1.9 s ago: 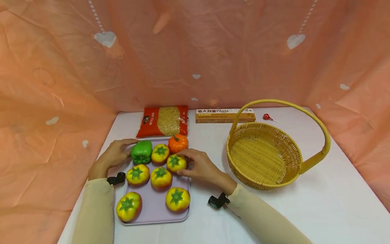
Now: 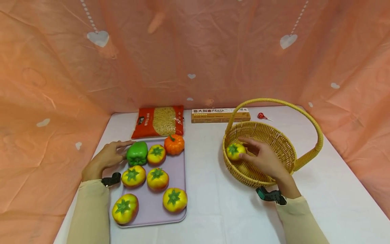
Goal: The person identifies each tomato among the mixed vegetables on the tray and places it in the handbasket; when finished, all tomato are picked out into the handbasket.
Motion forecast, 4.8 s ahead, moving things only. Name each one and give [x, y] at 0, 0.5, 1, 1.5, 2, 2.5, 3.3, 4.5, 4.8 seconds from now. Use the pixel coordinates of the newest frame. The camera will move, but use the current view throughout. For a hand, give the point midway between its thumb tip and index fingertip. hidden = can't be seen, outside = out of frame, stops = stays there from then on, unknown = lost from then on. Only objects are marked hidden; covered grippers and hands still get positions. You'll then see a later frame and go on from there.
yellow-red tomato: [175, 200] [175, 200] [175, 200] [175, 199] [174, 200] [180, 197] [254, 167] [244, 163] [241, 164]
right hand: [237, 148] [232, 154] [197, 182] [174, 200] [172, 201] [178, 198] [254, 167] [241, 164] [237, 163]

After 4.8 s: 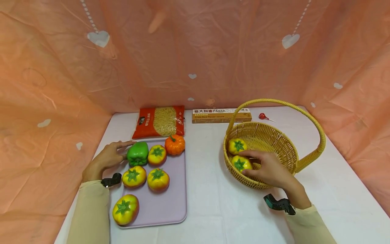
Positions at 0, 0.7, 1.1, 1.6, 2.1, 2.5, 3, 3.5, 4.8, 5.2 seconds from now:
yellow-red tomato: [158, 180] [158, 180] [158, 180] [158, 180] [156, 183] [155, 185] [160, 179] [210, 160] [246, 163] [238, 155]
right hand: [238, 164] [222, 163] [191, 172] [163, 180] [154, 183] [153, 185] [159, 179] [210, 159] [244, 164] [235, 158]

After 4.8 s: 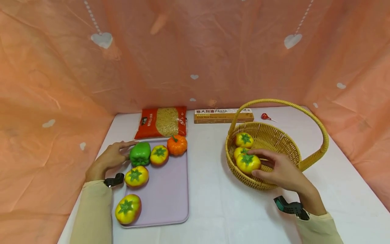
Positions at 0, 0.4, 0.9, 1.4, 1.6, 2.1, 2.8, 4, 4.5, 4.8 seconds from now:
yellow-red tomato: [248, 163] [240, 156] [243, 157] [245, 154] stops
yellow-red tomato: [128, 209] [128, 209] [128, 209] [128, 209] [128, 209] [128, 209] [128, 209] [146, 206] [206, 179] [241, 165]
right hand: [246, 164] [237, 158] [236, 157] [205, 168] [186, 174] [148, 193] [128, 204] [146, 205] [205, 178] [240, 165]

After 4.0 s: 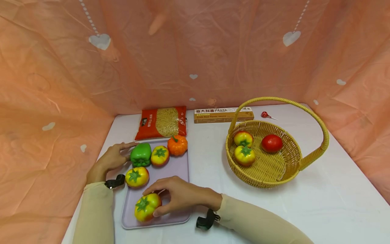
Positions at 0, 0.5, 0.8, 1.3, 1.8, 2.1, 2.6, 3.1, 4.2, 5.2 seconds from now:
yellow-red tomato: [147, 207] [207, 179] [241, 164] [249, 161] [242, 157] [241, 157] [246, 161] stops
yellow-red tomato: [137, 178] [137, 178] [137, 178] [137, 178] [137, 178] [137, 178] [137, 178] [137, 178] [134, 185] [150, 188]
right hand: [147, 206] [206, 178] [241, 164] [249, 160] [240, 158] [239, 156] [224, 154] [174, 165] [134, 179] [150, 185]

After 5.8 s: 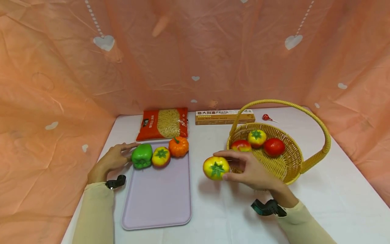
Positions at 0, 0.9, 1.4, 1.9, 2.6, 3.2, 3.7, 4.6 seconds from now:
yellow-red tomato: [216, 168] [263, 151] [259, 160] stops
yellow-red tomato: [161, 157] [161, 157] [161, 157] [161, 157] [160, 157] [160, 166] [158, 169] [161, 179]
right hand: [216, 166] [264, 142] [243, 137] [193, 149] [156, 155] [156, 163] [155, 169] [159, 178]

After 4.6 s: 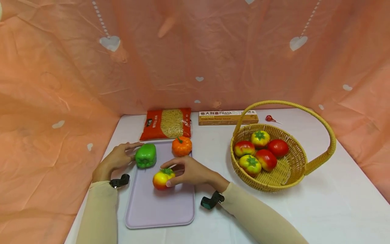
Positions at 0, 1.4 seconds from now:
yellow-red tomato: [164, 179] [262, 172]
right hand: [162, 177] [256, 170]

